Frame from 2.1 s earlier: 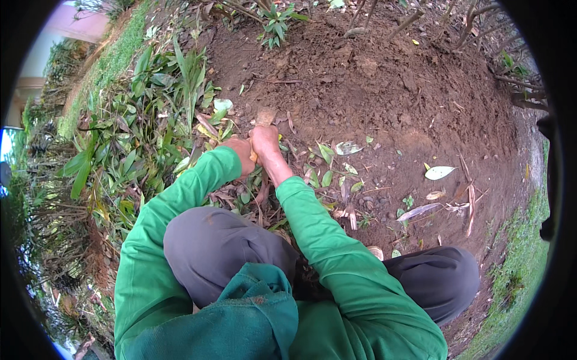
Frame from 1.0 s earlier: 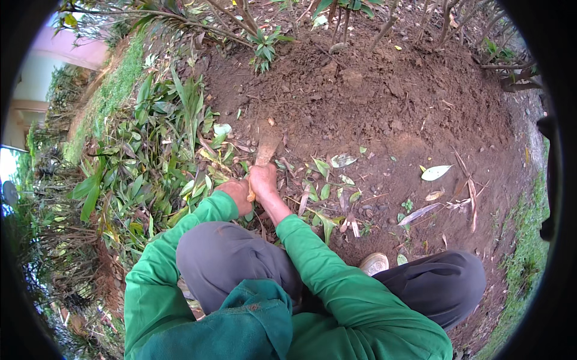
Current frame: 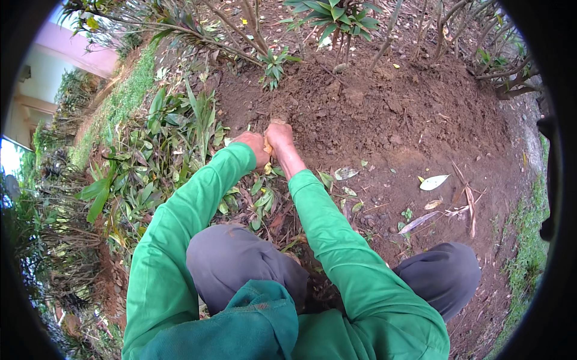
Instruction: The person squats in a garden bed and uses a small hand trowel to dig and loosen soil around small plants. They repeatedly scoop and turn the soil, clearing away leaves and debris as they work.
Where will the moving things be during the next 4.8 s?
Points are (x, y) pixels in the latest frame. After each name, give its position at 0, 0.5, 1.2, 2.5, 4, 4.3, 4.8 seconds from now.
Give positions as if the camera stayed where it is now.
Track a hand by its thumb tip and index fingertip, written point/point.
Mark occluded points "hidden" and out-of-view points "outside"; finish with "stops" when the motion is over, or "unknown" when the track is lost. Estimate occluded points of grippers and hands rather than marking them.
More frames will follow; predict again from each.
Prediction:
hand trowel with orange wooden handle: (274, 133) (284, 156) (290, 156) (296, 164) (288, 177) (282, 182) (289, 184)
left hand: (260, 158)/(255, 149) (266, 191)/(264, 181) (272, 193)/(270, 182) (291, 207)/(288, 196) outside outside outside
right hand: (270, 128)/(268, 130) (277, 160)/(275, 162) (284, 160)/(282, 162) (291, 175)/(293, 176) (295, 162)/(291, 160) (292, 165)/(287, 165) (294, 164)/(290, 166)

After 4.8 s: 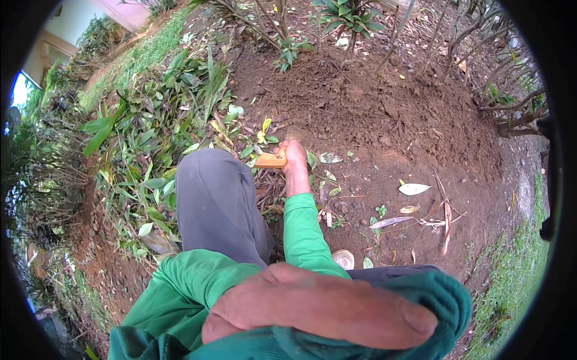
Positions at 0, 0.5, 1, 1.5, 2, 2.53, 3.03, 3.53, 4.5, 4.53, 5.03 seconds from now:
hand trowel with orange wooden handle: (278, 157) (275, 158) (284, 157) (296, 142) (252, 131) (206, 134) (253, 144) (257, 140) (258, 114) (254, 111) (245, 108)
left hand: outside/(323, 333) (268, 355)/(309, 304) outside (328, 179)/(327, 164) (333, 179)/(334, 166) (294, 159)/(300, 150) (294, 160)/(295, 153) (293, 164)/(296, 153) (277, 79)/(274, 70) (268, 80)/(266, 69) (240, 126)/(240, 114)
right hand: (287, 141)/(282, 141) (286, 144)/(281, 144) (291, 143)/(288, 142) (289, 149)/(287, 147) (251, 149)/(256, 139) (207, 147)/(208, 130) (252, 140)/(254, 140) (257, 134)/(257, 133) (265, 97)/(263, 101) (265, 95)/(262, 99) (252, 107)/(250, 107)

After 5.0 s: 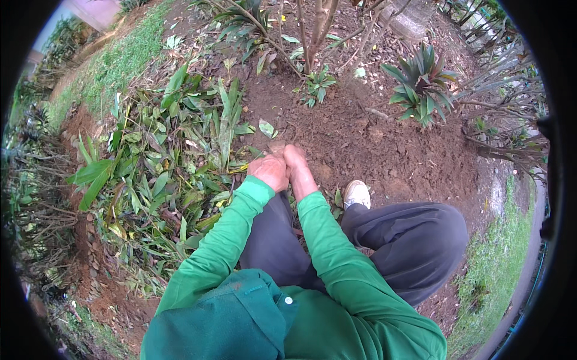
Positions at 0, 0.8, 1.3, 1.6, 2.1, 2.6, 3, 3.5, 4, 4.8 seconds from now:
hand trowel with orange wooden handle: (278, 150) (278, 158) (273, 147) (275, 149) (274, 136) (276, 166) (282, 163) (278, 148) (288, 117) (290, 162)
left hand: (282, 176)/(276, 159) (285, 190)/(273, 171) (266, 178)/(262, 161) (283, 178)/(274, 170) (273, 169)/(264, 152) (264, 196)/(260, 190) (281, 199)/(274, 193) (286, 180)/(275, 172) (285, 158)/(277, 153) (291, 199)/(287, 197)
right hand: (282, 148)/(278, 145) (277, 165)/(282, 153) (269, 154)/(268, 153) (272, 155)/(276, 150) (270, 146)/(269, 141) (268, 173)/(268, 173) (276, 171)/(279, 172) (278, 155)/(277, 149) (283, 133)/(283, 130) (286, 176)/(294, 166)

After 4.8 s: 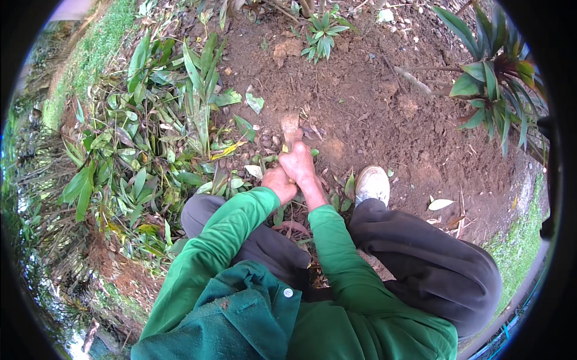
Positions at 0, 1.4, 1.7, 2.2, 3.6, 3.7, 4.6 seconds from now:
hand trowel with orange wooden handle: (290, 135) (275, 121) (287, 87) (254, 131) (268, 112) (271, 104) (275, 83)
left hand: (292, 183)/(288, 178) (284, 162)/(271, 155) (282, 142)/(273, 135) (251, 178)/(242, 165) (260, 161)/(254, 153) (269, 152)/(261, 147) (277, 125)/(269, 114)
right hand: (284, 154)/(297, 138) (271, 138)/(279, 119) (279, 110)/(284, 96) (245, 148)/(248, 135) (259, 131)/(267, 125) (265, 123)/(273, 115) (270, 99)/(271, 94)

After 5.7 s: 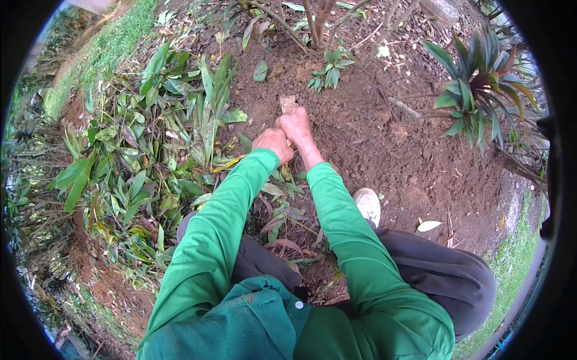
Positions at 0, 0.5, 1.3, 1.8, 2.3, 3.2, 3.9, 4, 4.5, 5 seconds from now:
hand trowel with orange wooden handle: (288, 109) (272, 148) (284, 132) (274, 121) (279, 109) (265, 145) (255, 129) (257, 126) (283, 100) (279, 161)
left hand: (288, 148)/(280, 140) (263, 197)/(256, 187) (286, 188)/(289, 185) (270, 164)/(264, 155) (285, 150)/(274, 137) (268, 192)/(261, 186) (243, 167)/(239, 159) (244, 169)/(239, 161) (268, 150)/(259, 135) (266, 202)/(260, 195)
right hand: (284, 120)/(287, 113) (262, 164)/(269, 159) (274, 150)/(280, 148) (266, 136)/(270, 130) (275, 121)/(277, 110) (259, 165)/(264, 159) (245, 138)/(247, 138) (245, 138)/(248, 137) (271, 116)/(276, 112) (268, 169)/(273, 166)

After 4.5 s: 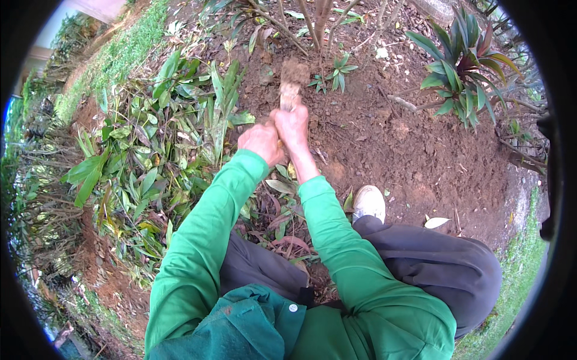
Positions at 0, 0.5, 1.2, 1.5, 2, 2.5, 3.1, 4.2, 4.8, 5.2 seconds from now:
hand trowel with orange wooden handle: (288, 101) (286, 159) (294, 126) (307, 118) (259, 152) (253, 127) (250, 112) (269, 98) (273, 110) (298, 88)
left hand: (275, 148)/(266, 135) (273, 198)/(267, 192) (289, 166)/(283, 160) (296, 166)/(289, 160) (258, 198)/(249, 187) (248, 166)/(243, 161) (249, 149)/(242, 143) (268, 135)/(263, 130) (270, 155)/(263, 145) (293, 133)/(289, 130)
right hand: (277, 117)/(282, 113) (275, 168)/(281, 166) (288, 139)/(290, 139) (298, 136)/(300, 131) (252, 171)/(265, 155) (246, 142)/(255, 138) (243, 125)/(248, 122) (263, 112)/(266, 110) (268, 127)/(272, 120) (288, 103)/(293, 102)

